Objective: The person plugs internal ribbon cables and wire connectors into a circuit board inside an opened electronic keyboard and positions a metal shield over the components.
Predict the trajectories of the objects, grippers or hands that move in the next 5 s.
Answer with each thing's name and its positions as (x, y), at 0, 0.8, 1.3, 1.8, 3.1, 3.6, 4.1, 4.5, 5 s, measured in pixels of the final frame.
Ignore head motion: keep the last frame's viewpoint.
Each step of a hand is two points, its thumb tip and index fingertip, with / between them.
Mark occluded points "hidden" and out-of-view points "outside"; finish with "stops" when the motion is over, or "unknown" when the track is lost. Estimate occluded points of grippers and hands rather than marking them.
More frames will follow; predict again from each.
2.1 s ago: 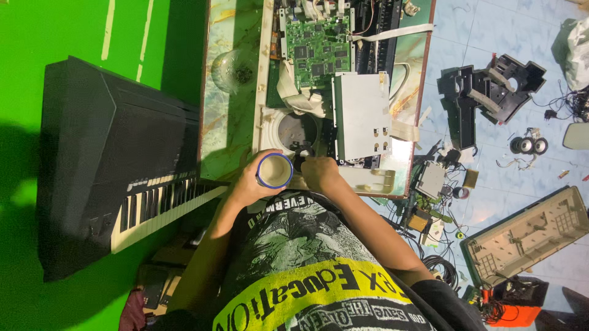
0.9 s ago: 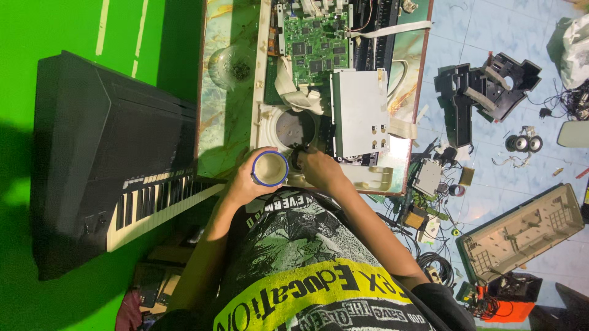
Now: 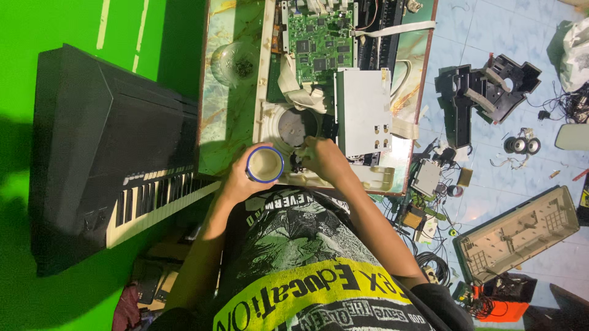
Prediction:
blue-rimmed cup: (265, 165) (258, 163) (261, 167) (260, 167) (257, 169) (251, 165) (243, 155) (236, 152) (232, 150)
small white wipe: (306, 159) hidden hidden hidden (277, 120) hidden hidden hidden hidden
left hand: (276, 181)/(268, 145) (272, 178)/(259, 143) (274, 183)/(263, 148) (273, 182)/(261, 147) (271, 183)/(260, 150) (267, 181)/(253, 146) (262, 172)/(243, 135) (253, 167)/(232, 132) (248, 165)/(231, 131)
right hand: (305, 162)/(305, 148) (296, 165)/(283, 150) (286, 157)/(286, 150) (289, 158)/(285, 154) (277, 128)/(274, 119) (281, 150)/(274, 145) (275, 126)/(270, 119) (265, 133)/(269, 135) (258, 136)/(260, 132)

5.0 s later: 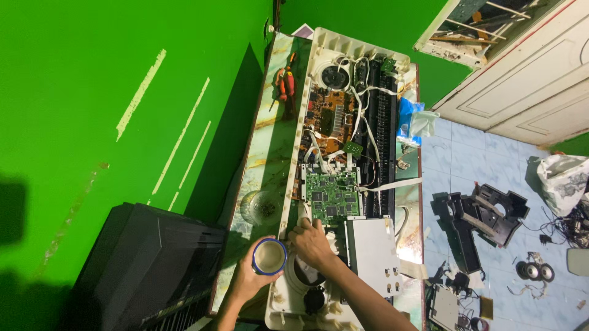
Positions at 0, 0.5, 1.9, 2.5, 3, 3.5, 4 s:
blue-rimmed cup: (270, 257) (271, 257) (269, 264) (267, 266) (271, 269) (268, 260) (261, 253)
small white wipe: hidden hidden (310, 262) hidden hidden hidden (286, 244)
right hand: (292, 245)/(295, 241) (290, 248)/(296, 244) (302, 267)/(301, 260) (307, 254)/(301, 249) (308, 259)/(303, 253) (298, 244)/(300, 235) (292, 245)/(291, 237)

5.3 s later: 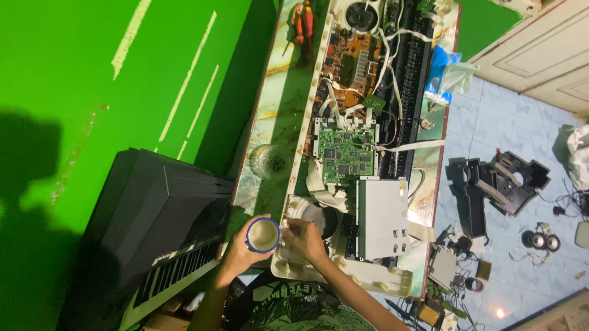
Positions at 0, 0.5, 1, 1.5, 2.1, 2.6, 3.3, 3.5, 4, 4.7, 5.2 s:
blue-rimmed cup: (262, 235) (261, 234) (263, 236) (251, 227) (251, 225) (251, 225) (251, 219) stops
small white wipe: (285, 223) (285, 224) (289, 220) (292, 217) (285, 212) (287, 225) (281, 221) (281, 217) (278, 222) (281, 221) hidden
left hand: (274, 251)/(268, 215) (273, 250)/(266, 216) (274, 253)/(268, 219) (263, 241)/(254, 211) (263, 240)/(254, 210) (264, 240)/(255, 210) (262, 235)/(255, 201) (263, 233)/(255, 200) (260, 230)/(254, 196) (262, 229)/(256, 195) (259, 234)/(253, 200)
right hand: (284, 230)/(290, 224) (285, 231)/(287, 231) (282, 239)/(287, 233) (291, 222)/(293, 222) (286, 217)/(290, 213) (280, 222)/(283, 215) (274, 221)/(277, 212) (275, 215)/(278, 207) (269, 222)/(272, 215) (274, 222)/(276, 214) (278, 225)/(277, 217)

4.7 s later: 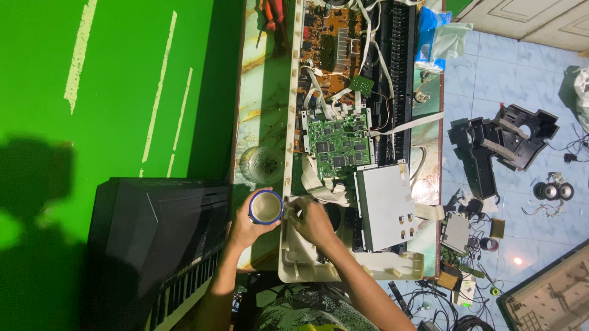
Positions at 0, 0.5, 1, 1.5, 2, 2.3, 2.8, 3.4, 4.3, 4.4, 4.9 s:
small white wipe: (298, 212) hidden hidden hidden (288, 203) (304, 186) hidden hidden hidden hidden hidden
right hand: (291, 215)/(292, 206) (295, 218)/(294, 210) (288, 212)/(289, 205) (288, 209)/(289, 204) (288, 208)/(291, 204) (301, 189)/(302, 180) (291, 191)/(291, 184) (290, 189)/(289, 184) (284, 199)/(291, 198) stops

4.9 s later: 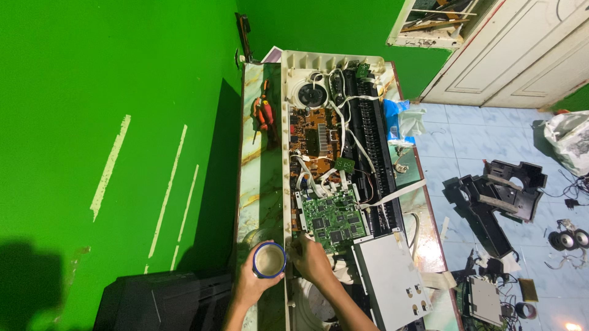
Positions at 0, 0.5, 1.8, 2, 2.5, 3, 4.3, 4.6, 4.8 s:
blue-rimmed cup: (269, 259) (268, 262) (272, 269) (276, 268) (274, 274) (281, 278) (310, 297) (316, 305) (319, 306)
left hand: (284, 275)/(271, 242) (283, 278)/(270, 245) (287, 285)/(274, 251) (289, 285)/(278, 251) (289, 290)/(276, 255) (297, 293)/(281, 257) (324, 314)/(309, 278) (331, 323)/(314, 286) (334, 322)/(317, 287)
right hand: (292, 250)/(295, 245) (292, 251)/(295, 249) (297, 273)/(304, 266) (297, 269)/(303, 263) (295, 271)/(300, 263) (305, 271)/(307, 262) (343, 302)/(336, 296) (340, 315)/(340, 305) (340, 317)/(341, 303)

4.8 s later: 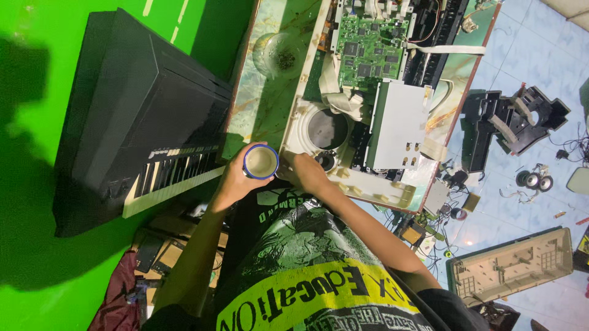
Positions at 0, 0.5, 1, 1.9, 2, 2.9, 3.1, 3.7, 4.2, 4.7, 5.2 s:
blue-rimmed cup: (260, 162) (258, 162) (255, 162) (255, 162) (254, 162) (251, 144) (257, 146) (290, 144) (296, 142) (297, 135) (290, 134)
small white wipe: hidden hidden (308, 164) hidden hidden (321, 138) (325, 141) hidden hidden hidden hidden
left hand: (272, 178)/(263, 143) (271, 179)/(262, 143) (269, 179)/(257, 143) (266, 181)/(259, 143) (264, 181)/(258, 142) (263, 165)/(258, 124) (268, 166)/(266, 124) (297, 164)/(299, 124) (302, 161)/(307, 122) (304, 156)/(307, 115) (299, 154)/(299, 113)
right hand: (279, 173)/(282, 161) (299, 171)/(300, 164) (302, 171)/(299, 166) (295, 156)/(298, 152) (295, 160)/(296, 156) (321, 145)/(322, 139) (325, 146)/(329, 141) (310, 154)/(312, 150) (310, 149)/(311, 149) (310, 140)/(309, 142) (304, 143)/(303, 142)

